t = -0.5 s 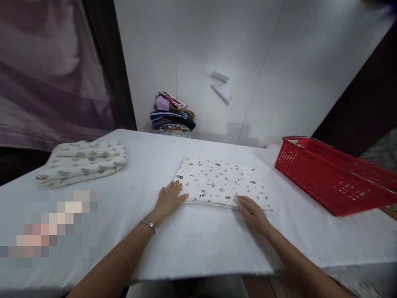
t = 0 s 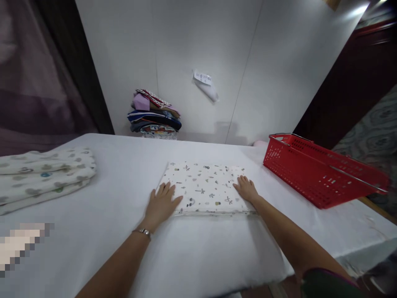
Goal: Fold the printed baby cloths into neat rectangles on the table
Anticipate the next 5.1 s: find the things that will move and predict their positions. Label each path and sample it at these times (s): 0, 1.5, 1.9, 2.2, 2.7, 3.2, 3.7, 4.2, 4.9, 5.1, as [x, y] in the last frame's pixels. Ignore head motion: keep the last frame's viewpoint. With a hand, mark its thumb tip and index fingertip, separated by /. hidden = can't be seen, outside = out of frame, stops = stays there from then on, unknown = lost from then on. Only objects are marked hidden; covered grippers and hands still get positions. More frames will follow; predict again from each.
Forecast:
white cloth with small cartoon prints: [206, 188] [207, 197] [204, 198] [201, 200] [206, 180] [212, 185] [210, 185] [203, 187] stops
right hand: [234, 185]/[237, 178] [165, 164]/[174, 167] [171, 167]/[172, 165] [171, 166]/[170, 164] [168, 165]/[168, 164] [163, 174]/[168, 166] [176, 177]/[180, 169] [202, 172]/[206, 166] [222, 172]/[227, 167] [228, 172]/[232, 168]

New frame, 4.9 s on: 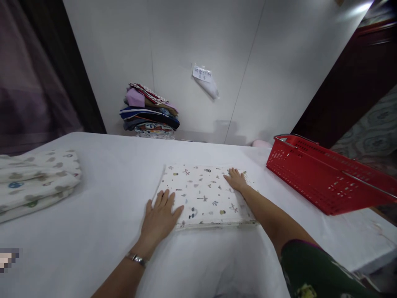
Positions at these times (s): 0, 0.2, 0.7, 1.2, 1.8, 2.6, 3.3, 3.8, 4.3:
white cloth with small cartoon prints: [206, 195] [206, 194] [209, 195] [210, 193] [212, 195] [213, 195] [210, 194] [214, 193] [219, 194]
right hand: [226, 175]/[230, 170] [231, 176]/[235, 170] [248, 183]/[250, 178] [261, 204]/[263, 201] [262, 205]/[263, 210] [263, 207]/[263, 209] [264, 202]/[262, 201] [256, 189]/[256, 185] [255, 190]/[255, 181]

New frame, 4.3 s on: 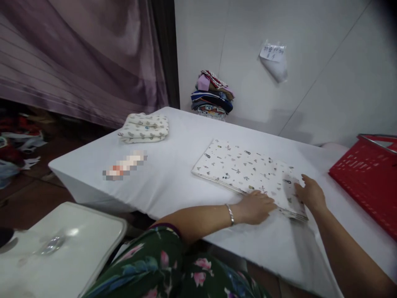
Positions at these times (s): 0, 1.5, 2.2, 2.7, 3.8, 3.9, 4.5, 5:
white cloth with small cartoon prints: [251, 172] [246, 171] [248, 173] [246, 172] [244, 170] [244, 171] [241, 169] [242, 168]
left hand: [268, 214]/[274, 209] [217, 178]/[218, 180] [217, 178]/[218, 180] [217, 178]/[218, 179] [224, 186]/[229, 183] stops
right hand: [294, 183]/[298, 176] [255, 195]/[253, 194] [255, 196]/[253, 197] [251, 198]/[251, 196] [251, 197]/[249, 195] [253, 199]/[251, 193] [288, 211]/[282, 204] [289, 216]/[286, 206]

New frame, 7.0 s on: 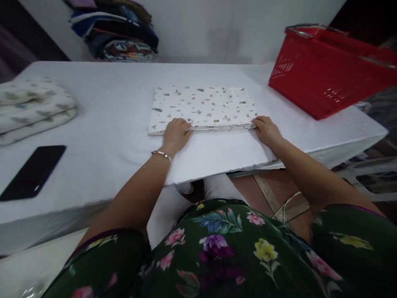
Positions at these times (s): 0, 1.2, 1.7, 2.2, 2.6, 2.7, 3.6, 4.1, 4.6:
white cloth with small cartoon prints: [203, 108] [204, 109] [198, 106] [197, 105] [201, 105] [203, 106] [209, 108] stops
left hand: [191, 131]/[192, 129] [188, 132]/[189, 131] [188, 130]/[188, 130] [184, 126]/[183, 129] [178, 125]/[176, 132] [173, 125]/[172, 132] [153, 124]/[149, 128] [152, 128]/[146, 128] [166, 108]/[158, 102]
right hand: [257, 129]/[250, 122] [258, 129]/[252, 124] [247, 128]/[246, 117] [224, 131]/[224, 118] [212, 127]/[212, 114] [210, 131]/[209, 119] [211, 136]/[210, 124] [210, 131]/[207, 121] [201, 131]/[199, 122]

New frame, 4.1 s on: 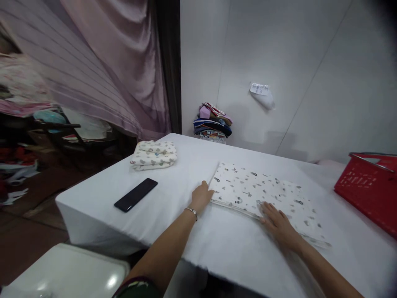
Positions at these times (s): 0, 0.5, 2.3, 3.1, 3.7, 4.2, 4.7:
white cloth with small cartoon prints: [264, 196] [265, 198] [256, 197] [247, 189] [247, 186] stops
left hand: [212, 191]/[207, 189] [227, 181]/[223, 173] [224, 161]/[219, 162] [225, 174]/[221, 166] [223, 191]/[221, 183] [230, 203]/[230, 198] [229, 202]/[230, 201]
right hand: [261, 218]/[259, 204] [250, 213]/[249, 201] unknown

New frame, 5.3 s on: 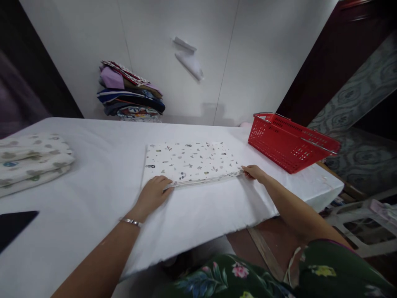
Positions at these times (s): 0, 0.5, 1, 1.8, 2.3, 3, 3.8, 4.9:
white cloth with small cartoon prints: [190, 162] [190, 163] [190, 163] [190, 163] [190, 163] [194, 164] [198, 166] [192, 167]
left hand: [172, 187]/[174, 185] [172, 187]/[173, 184] [172, 187]/[173, 184] [172, 187]/[173, 184] [171, 187]/[173, 184] [163, 189]/[169, 185] [144, 193]/[156, 188] [165, 172]/[159, 165]

